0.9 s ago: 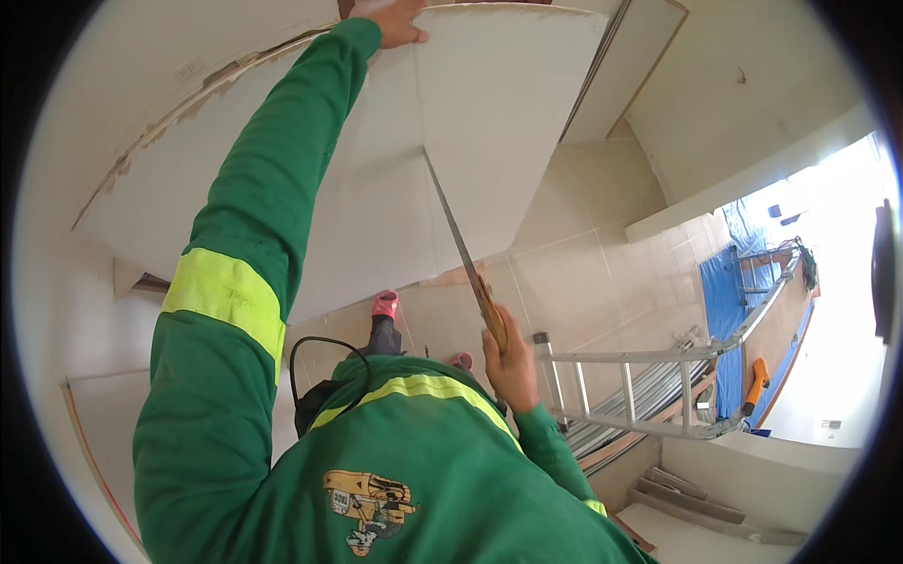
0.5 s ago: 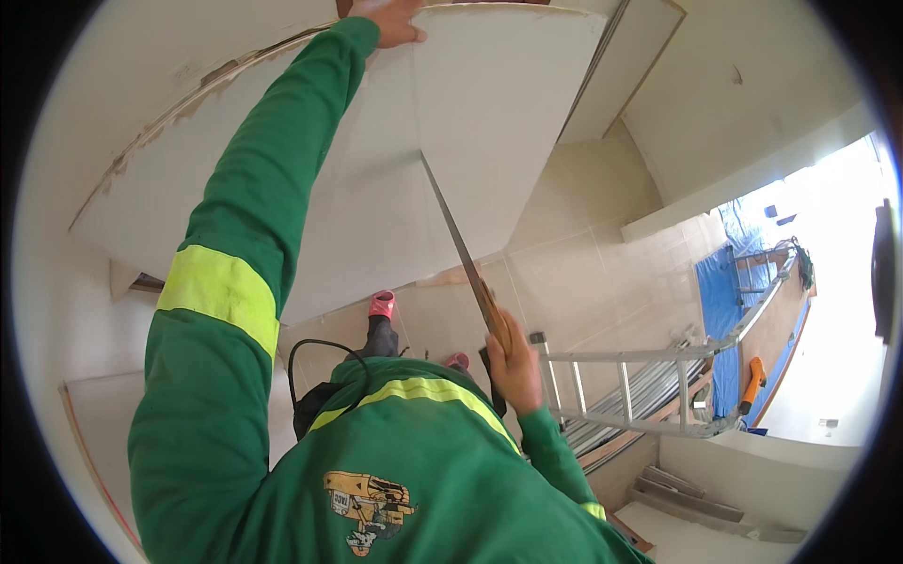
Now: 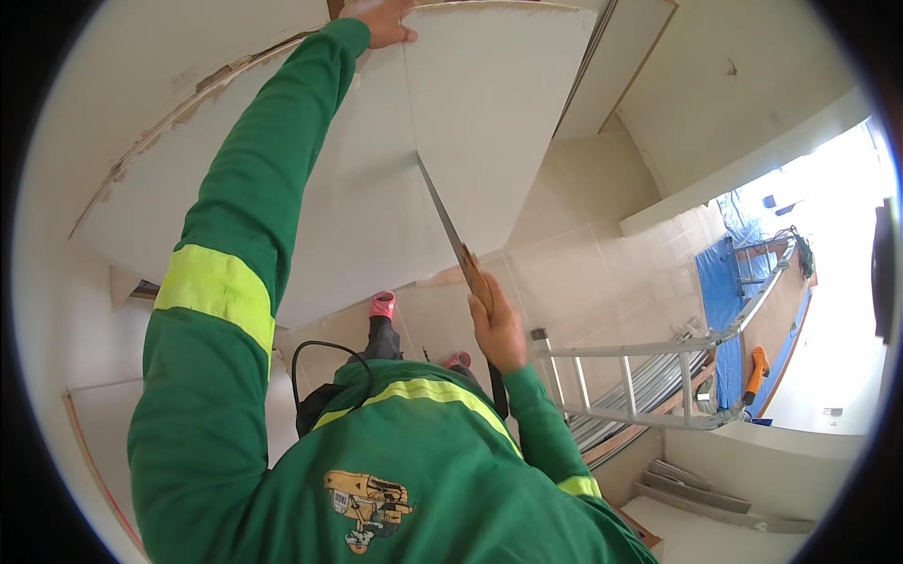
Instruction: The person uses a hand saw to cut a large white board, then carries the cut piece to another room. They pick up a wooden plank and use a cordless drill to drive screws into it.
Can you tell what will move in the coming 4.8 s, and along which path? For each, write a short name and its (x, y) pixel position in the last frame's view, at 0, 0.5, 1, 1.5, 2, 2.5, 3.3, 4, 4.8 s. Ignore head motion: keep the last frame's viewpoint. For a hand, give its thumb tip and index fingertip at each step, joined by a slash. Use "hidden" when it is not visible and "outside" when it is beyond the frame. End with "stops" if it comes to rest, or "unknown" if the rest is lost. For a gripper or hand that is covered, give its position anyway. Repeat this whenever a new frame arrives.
hand saw with wooden handle: (459, 250) (452, 228) (456, 252) (469, 284) (463, 265) (455, 249) (472, 280) (460, 259) (453, 256)
right hand: (476, 302)/(485, 277) (461, 264)/(470, 241) (469, 306)/(481, 278) (483, 347)/(496, 318) (476, 321)/(486, 294) (464, 290)/(474, 267) (490, 330)/(499, 304) (476, 305)/(485, 281) (469, 291)/(478, 269)

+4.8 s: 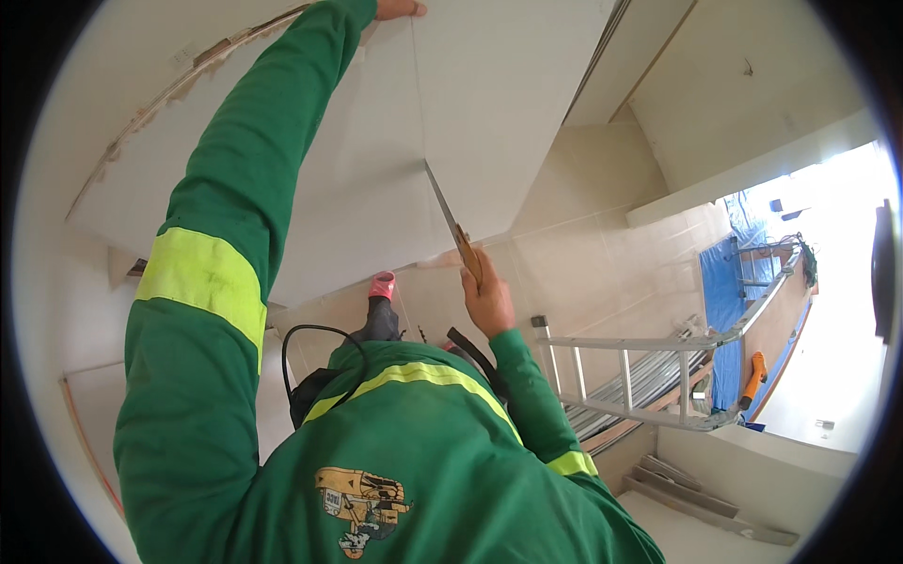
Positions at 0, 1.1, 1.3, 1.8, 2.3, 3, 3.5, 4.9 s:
hand saw with wooden handle: (457, 235) (456, 227) (469, 268) (468, 245) (456, 230) (463, 248) (454, 235) (463, 263)
right hand: (473, 272)/(483, 250) (465, 265)/(475, 243) (486, 320)/(497, 294) (468, 284)/(479, 262) (461, 267)/(472, 249) (470, 287)/(480, 267) (461, 268)/(473, 251) (478, 305)/(488, 285)

